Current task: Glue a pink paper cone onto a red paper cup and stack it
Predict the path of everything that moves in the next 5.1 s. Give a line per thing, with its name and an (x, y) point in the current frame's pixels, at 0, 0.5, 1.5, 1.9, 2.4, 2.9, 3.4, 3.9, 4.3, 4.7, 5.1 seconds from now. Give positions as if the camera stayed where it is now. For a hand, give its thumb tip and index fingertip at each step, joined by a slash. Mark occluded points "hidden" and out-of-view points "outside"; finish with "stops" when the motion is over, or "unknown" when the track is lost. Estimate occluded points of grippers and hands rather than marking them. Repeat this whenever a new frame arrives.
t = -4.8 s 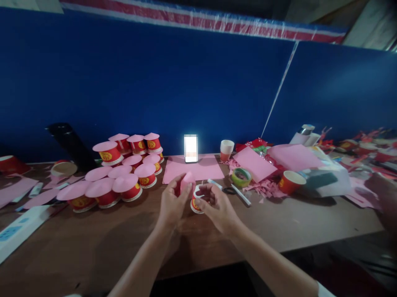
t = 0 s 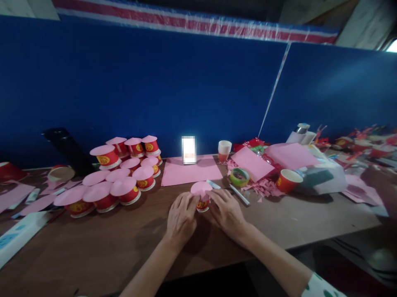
left hand: (194, 207)/(200, 195) (187, 202)/(195, 184) (187, 203)/(194, 188) (186, 205)/(192, 191) (187, 204)/(192, 186) (190, 207)/(196, 195) (189, 206)/(196, 194) stops
right hand: (209, 204)/(205, 193) (202, 206)/(209, 186) (200, 209)/(204, 183) (201, 204)/(204, 185) (200, 208)/(204, 181) (200, 209)/(200, 184) (203, 212)/(197, 196) (204, 210)/(198, 198) (204, 205)/(200, 194) (206, 202)/(201, 191) (203, 200)/(202, 188)

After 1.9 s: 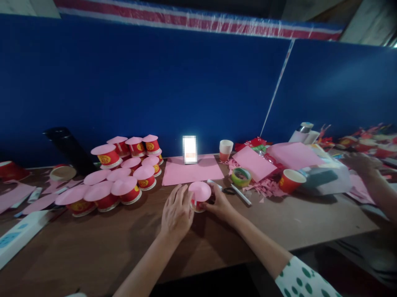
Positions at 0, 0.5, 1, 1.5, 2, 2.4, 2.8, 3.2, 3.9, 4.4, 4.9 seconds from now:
right hand: (202, 204)/(205, 185) (201, 208)/(205, 181) (201, 209)/(201, 184) (204, 212)/(199, 196) (205, 210)/(200, 197) (205, 205)/(201, 194) (207, 202)/(203, 191) (205, 200)/(203, 187) (197, 197)/(199, 184) (195, 197)/(195, 181) (197, 210)/(201, 178)

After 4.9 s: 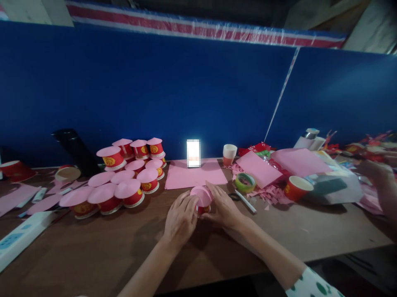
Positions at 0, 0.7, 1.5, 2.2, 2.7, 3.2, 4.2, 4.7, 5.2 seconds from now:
pink paper cone: (201, 196) (201, 196) (173, 183) (164, 188) stops
red paper cup: (203, 210) (201, 210) (172, 197) (164, 200) stops
left hand: (192, 209)/(198, 197) (191, 211)/(197, 196) (219, 251)/(215, 243) (217, 272)/(209, 257) (180, 281)/(178, 295) (142, 262)/(144, 267) (48, 204)/(54, 204) (68, 201)/(76, 200) unknown
right hand: (201, 216)/(205, 183) (205, 213)/(209, 185) (176, 200)/(181, 174) (171, 198)/(178, 180) (131, 220)/(140, 193) (124, 204)/(139, 188) (157, 233)/(152, 215) (180, 205)/(181, 193) (184, 183)/(183, 181)

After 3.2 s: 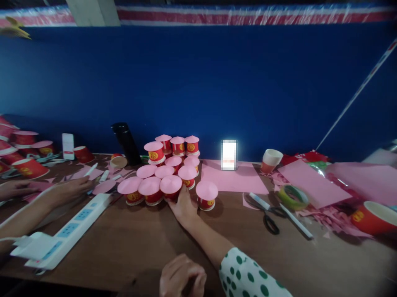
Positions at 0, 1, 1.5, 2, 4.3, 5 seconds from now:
pink paper cone: (207, 190) (207, 190) (207, 190) (207, 190) (178, 146) (172, 146)
red paper cup: (207, 202) (207, 202) (207, 202) (207, 202) (180, 156) (173, 155)
red cup with pink cone top: (172, 188) (178, 195) stops
left hand: (199, 270)/(205, 279) (112, 189)/(114, 189) (126, 189)/(128, 187) unknown
right hand: (168, 199)/(179, 185) (205, 238)/(201, 219) (225, 212)/(225, 198) (231, 189)/(228, 187) (177, 160)/(185, 151) (171, 159)/(179, 152)

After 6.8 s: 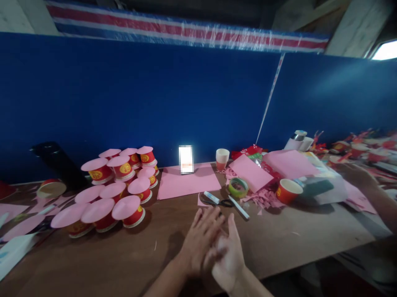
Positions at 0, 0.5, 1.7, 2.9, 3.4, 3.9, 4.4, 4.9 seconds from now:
pink paper sheet: (251, 172) (251, 172) (249, 166) (191, 249) (181, 255) (182, 254) (195, 243) (195, 244)
white marker pen: (239, 207) (239, 207) (239, 207) (239, 207) (239, 207) (239, 207) (239, 207) (231, 193)
left hand: (220, 251)/(223, 219) (199, 227)/(189, 200) (173, 214)/(171, 206) (187, 246)/(187, 242) (184, 241)/(181, 239) (184, 242)/(182, 238) (198, 234)/(194, 227) (197, 217)/(197, 211)
right hand: (222, 220)/(200, 207) (169, 292)/(164, 231) (256, 168)/(254, 160) (223, 205)/(222, 204) (204, 205)/(200, 203) (213, 201)/(213, 206) (251, 203)/(250, 200) (239, 199)/(235, 192)

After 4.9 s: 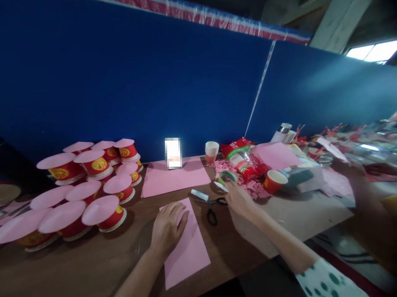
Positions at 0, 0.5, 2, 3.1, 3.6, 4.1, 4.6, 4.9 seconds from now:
white marker pen: (221, 186) hidden (181, 209) (234, 188) (246, 194) (234, 196) (202, 197) (202, 192)
white and blue glue stick: (200, 195) (200, 195) (200, 195) (200, 195) (200, 195) (200, 195) (197, 196) (190, 194)
left hand: (186, 215)/(187, 208) (183, 215)/(185, 209) (167, 200)/(167, 197) (181, 205)/(180, 201) (188, 213)/(187, 207) (190, 215)/(190, 209) (188, 214)/(190, 209) (188, 211)/(188, 205)

